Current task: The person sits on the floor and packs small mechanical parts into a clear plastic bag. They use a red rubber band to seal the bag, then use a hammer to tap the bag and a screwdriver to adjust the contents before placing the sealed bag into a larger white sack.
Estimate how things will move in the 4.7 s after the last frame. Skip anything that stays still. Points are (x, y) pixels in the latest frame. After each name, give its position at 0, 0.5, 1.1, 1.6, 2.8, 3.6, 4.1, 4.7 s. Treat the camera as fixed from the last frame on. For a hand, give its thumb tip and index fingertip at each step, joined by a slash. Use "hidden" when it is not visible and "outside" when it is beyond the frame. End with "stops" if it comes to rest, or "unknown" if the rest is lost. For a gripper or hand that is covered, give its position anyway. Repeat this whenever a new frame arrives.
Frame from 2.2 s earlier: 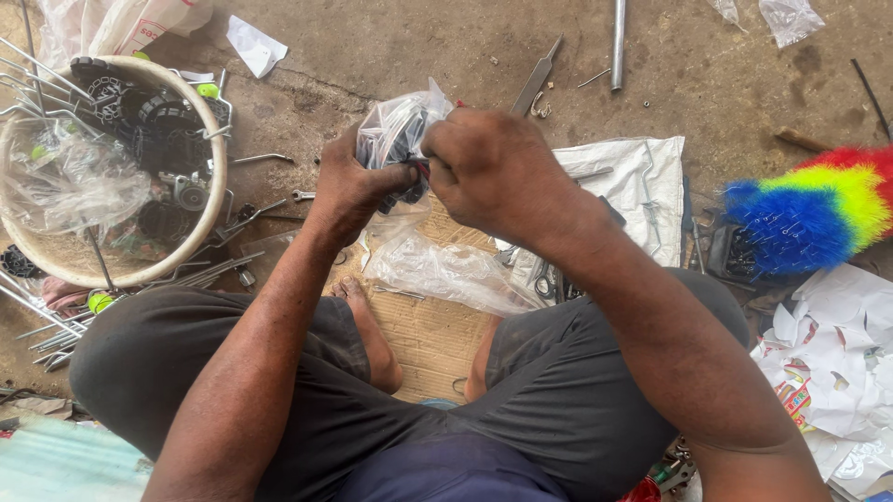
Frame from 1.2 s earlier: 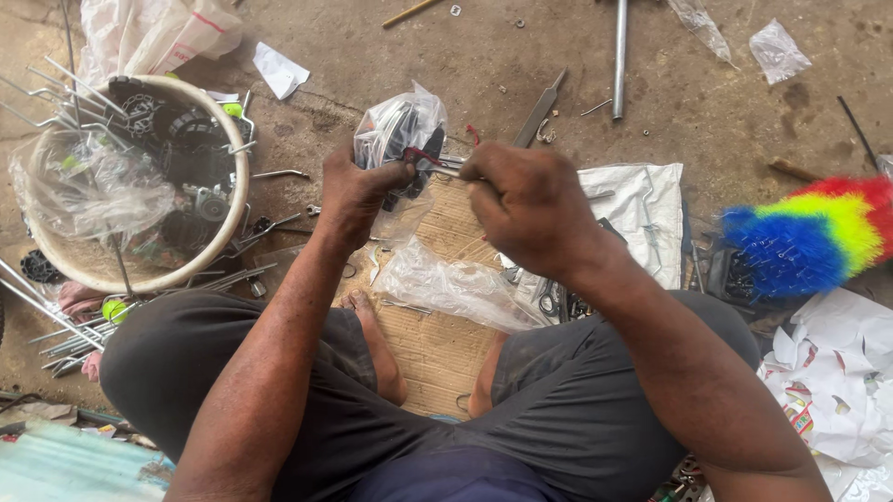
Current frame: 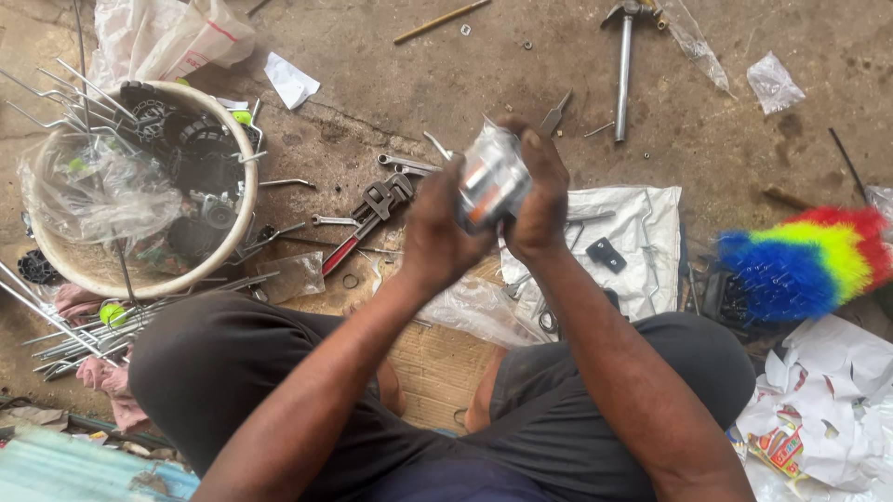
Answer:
clear plastic bag of bicycle pedals tied with red string: (491, 179) (509, 212) (521, 255) (501, 228) (496, 180) (478, 181) (486, 203) (500, 219)
bent steel rod with flat tip: (441, 149) (482, 173) (507, 209) hidden hidden hidden hidden hidden
left hand: (498, 212)/(460, 156) (486, 246)/(490, 201) (491, 271)/(512, 225) (494, 256)/(487, 201) (477, 201)/(492, 185) (476, 199)/(470, 187) (488, 219)/(480, 197) (476, 212)/(492, 218)
right hand: (534, 139)/(508, 127) (536, 174)/(533, 151) (502, 190)/(503, 206) (544, 127)/(550, 120) (485, 216)/(493, 195) (500, 194)/(508, 189) (510, 189)/(514, 178) (523, 195)/(516, 177)

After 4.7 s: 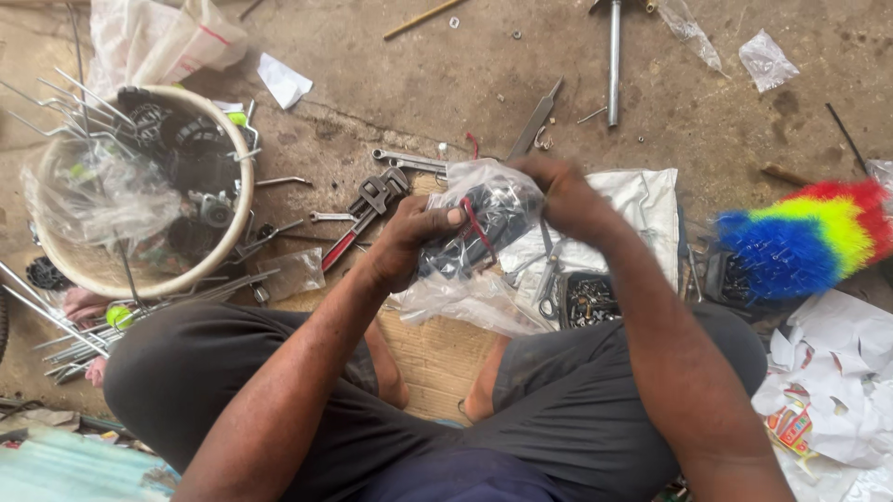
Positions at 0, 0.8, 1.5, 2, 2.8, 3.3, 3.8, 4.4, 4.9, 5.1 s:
clear plastic bag of bicycle pedals tied with red string: (481, 219) (465, 205) (461, 205) (470, 211) (479, 202) (455, 191) (445, 182) (444, 179) (464, 182) (464, 192)
bent steel rod with flat tip: hidden hidden hidden hidden hidden hidden hidden (474, 179) (498, 176) (517, 171)
left hand: (455, 213)/(474, 218) (427, 194)/(462, 210) (419, 186)/(455, 197) (429, 195)/(467, 211) (440, 185)/(473, 205) (453, 184)/(457, 200) (447, 181)/(429, 184) (453, 183)/(423, 174) (472, 192)/(447, 167) (469, 199)/(456, 186)
right hand: (505, 195)/(498, 176) (482, 227)/(480, 226) (485, 234)/(478, 231) (505, 235)/(499, 228) (517, 195)/(511, 201) (466, 198)/(470, 184) (469, 184)/(475, 191) (487, 153)/(474, 167) (528, 152)/(518, 163) (509, 166)/(498, 172)

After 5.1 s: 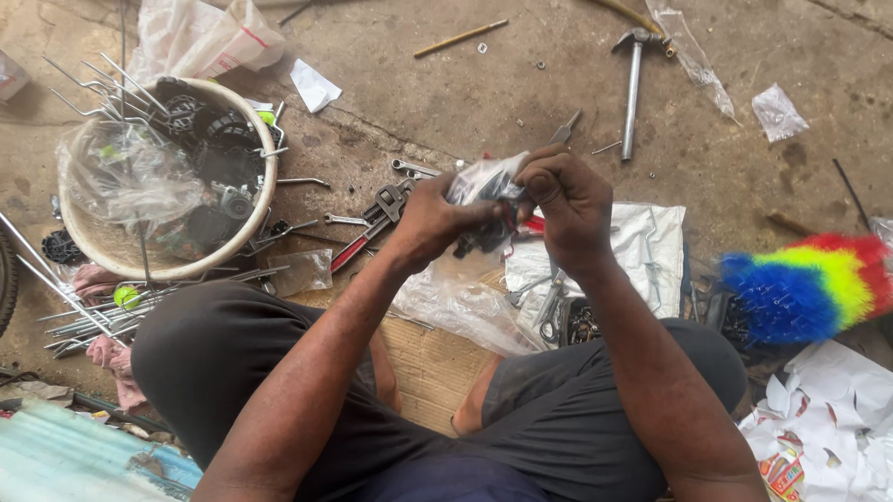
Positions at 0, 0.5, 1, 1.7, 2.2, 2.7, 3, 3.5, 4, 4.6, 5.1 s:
clear plastic bag of bicycle pedals tied with red string: (488, 199) (464, 197) (482, 192) (477, 192) (467, 193) (458, 202) (455, 201) (438, 185) (411, 152) (466, 172) (472, 175)
bent steel rod with flat tip: (543, 181) (612, 165) (599, 154) (510, 200) hidden hidden hidden (503, 193) (484, 148) (530, 157) (566, 164)
left hand: (492, 207)/(479, 194) (464, 213)/(459, 205) (483, 212)/(469, 188) (485, 216)/(470, 183) (472, 213)/(457, 183) (467, 224)/(455, 201) (461, 222)/(450, 199) (386, 185)/(448, 173) (366, 157)/(451, 159) (438, 185)/(471, 171) (466, 198)/(459, 180)
right hand: (536, 176)/(524, 181) (738, 174)/(685, 187) (650, 166)/(644, 152) (512, 206)/(514, 178) (482, 198)/(480, 189) (467, 195)/(472, 193) (464, 197)/(467, 189) (510, 201)/(507, 174) (504, 151)/(488, 155) (518, 154)/(505, 165) (536, 155)/(524, 137)

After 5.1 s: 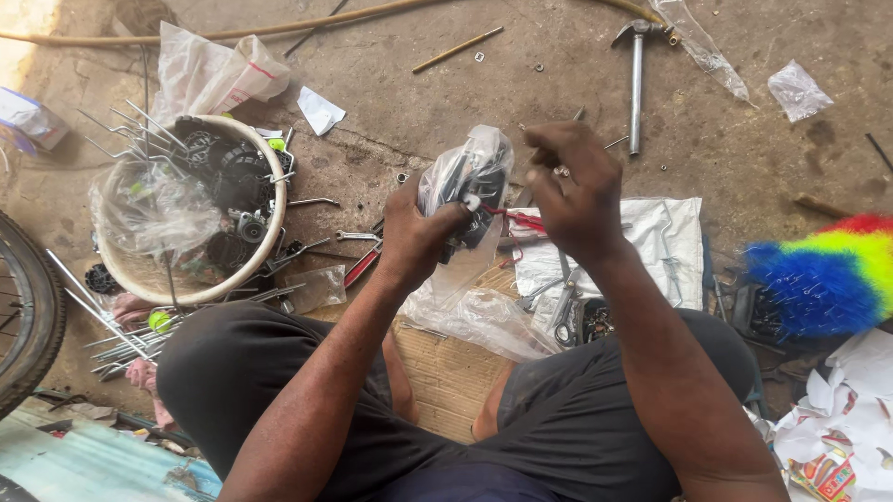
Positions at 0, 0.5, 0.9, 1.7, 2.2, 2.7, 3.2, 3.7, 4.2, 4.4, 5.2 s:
clear plastic bag of bicycle pedals tied with red string: (467, 188) (461, 190) (462, 203) (473, 204) (466, 194) (468, 198) (471, 202) (473, 207) (471, 211) (467, 214) (465, 208)
bent steel rod with flat tip: (555, 173) (541, 185) (527, 199) (567, 217) (520, 215) (522, 208) (507, 206) (504, 213) (509, 207) (495, 207) (485, 214)
left hand: (461, 211)/(456, 193) (463, 214)/(454, 198) (457, 222)/(447, 213) (467, 225)/(457, 200) (466, 222)/(452, 190) (473, 225)/(453, 196) (475, 230)/(458, 197) (475, 237)/(457, 194) (472, 245)/(461, 201) (471, 244)/(460, 204) (461, 235)/(455, 209)
right hand: (526, 166)/(513, 150) (480, 212)/(468, 198) (603, 173)/(599, 164) (605, 151)/(590, 140) (560, 211)/(557, 180) (546, 216)/(554, 189) (518, 222)/(529, 195) (514, 228)/(523, 202) (496, 221)/(506, 193) (480, 218)/(487, 192) (473, 228)/(482, 202)

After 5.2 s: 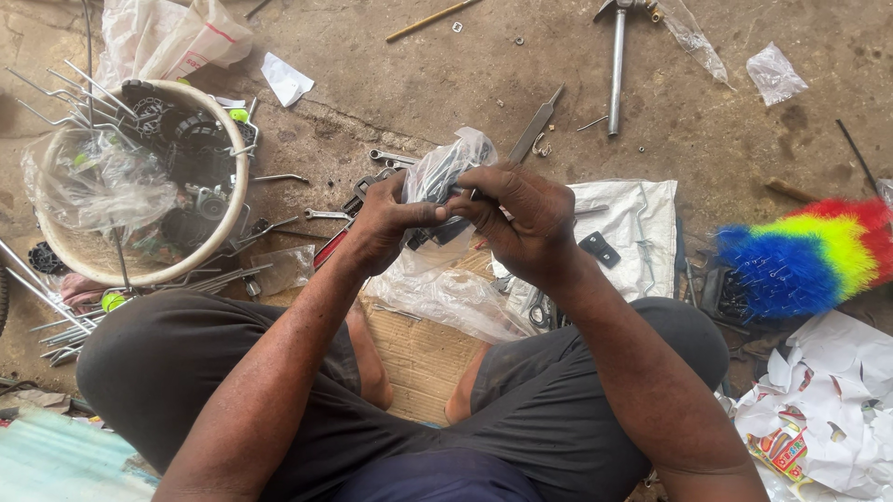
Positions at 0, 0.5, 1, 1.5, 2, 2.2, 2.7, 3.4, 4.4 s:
clear plastic bag of bicycle pedals tied with red string: (446, 187) (443, 180) (444, 184) (442, 188) (438, 187) (437, 190) (439, 192) (426, 187) (356, 150)
bent steel rod with flat tip: (466, 192) (470, 189) (476, 188) (481, 186) (462, 187) (460, 188) (457, 192) (456, 187) (452, 150)
left hand: (442, 216)/(437, 189) (439, 209)/(433, 188) (435, 207)/(433, 191) (441, 210)/(431, 188) (441, 211)/(430, 189) (441, 209)/(431, 191) (439, 210)/(429, 189) (419, 205)/(420, 190) (317, 158)/(400, 162)
right hand: (453, 208)/(463, 180) (463, 203)/(471, 182) (421, 212)/(425, 201) (481, 191)/(489, 170) (453, 194)/(460, 179) (436, 192)/(443, 183) (462, 199)/(470, 181) (482, 214)/(490, 201) (448, 163)/(449, 152)

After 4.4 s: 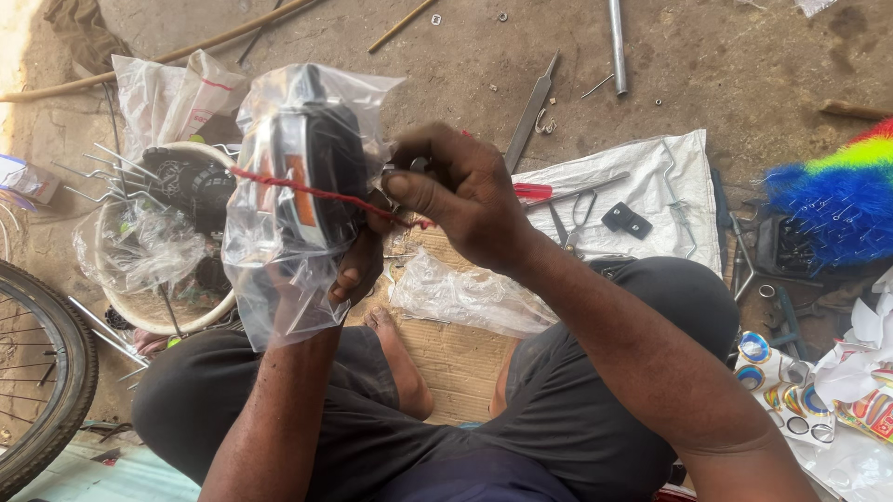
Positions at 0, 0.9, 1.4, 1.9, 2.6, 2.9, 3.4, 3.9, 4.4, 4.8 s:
clear plastic bag of bicycle pedals tied with red string: (307, 188) (398, 156) (416, 173) (414, 177) (413, 179) (419, 185) (419, 183) (436, 193) (418, 174) (417, 171)
bent steel rod with flat tip: (398, 169) (443, 233) (483, 203) hidden hidden hidden hidden hidden hidden (501, 216)
left hand: (270, 204)/(354, 189) (383, 195)/(376, 173) (404, 209)/(391, 169) (410, 206)/(390, 172) (402, 211)/(381, 172) (418, 216)/(386, 171) (414, 212)/(401, 184) (435, 220)/(403, 183) (405, 201)/(404, 181) (405, 200)/(400, 177)
right hand: (394, 183)/(398, 169) (429, 117)/(413, 125) (474, 155)/(476, 148) (447, 206)/(430, 171) (461, 208)/(442, 192) (449, 211)/(439, 201) (453, 217)/(432, 199) (467, 217)/(459, 209) (463, 174)/(456, 173) (487, 156)/(488, 150)

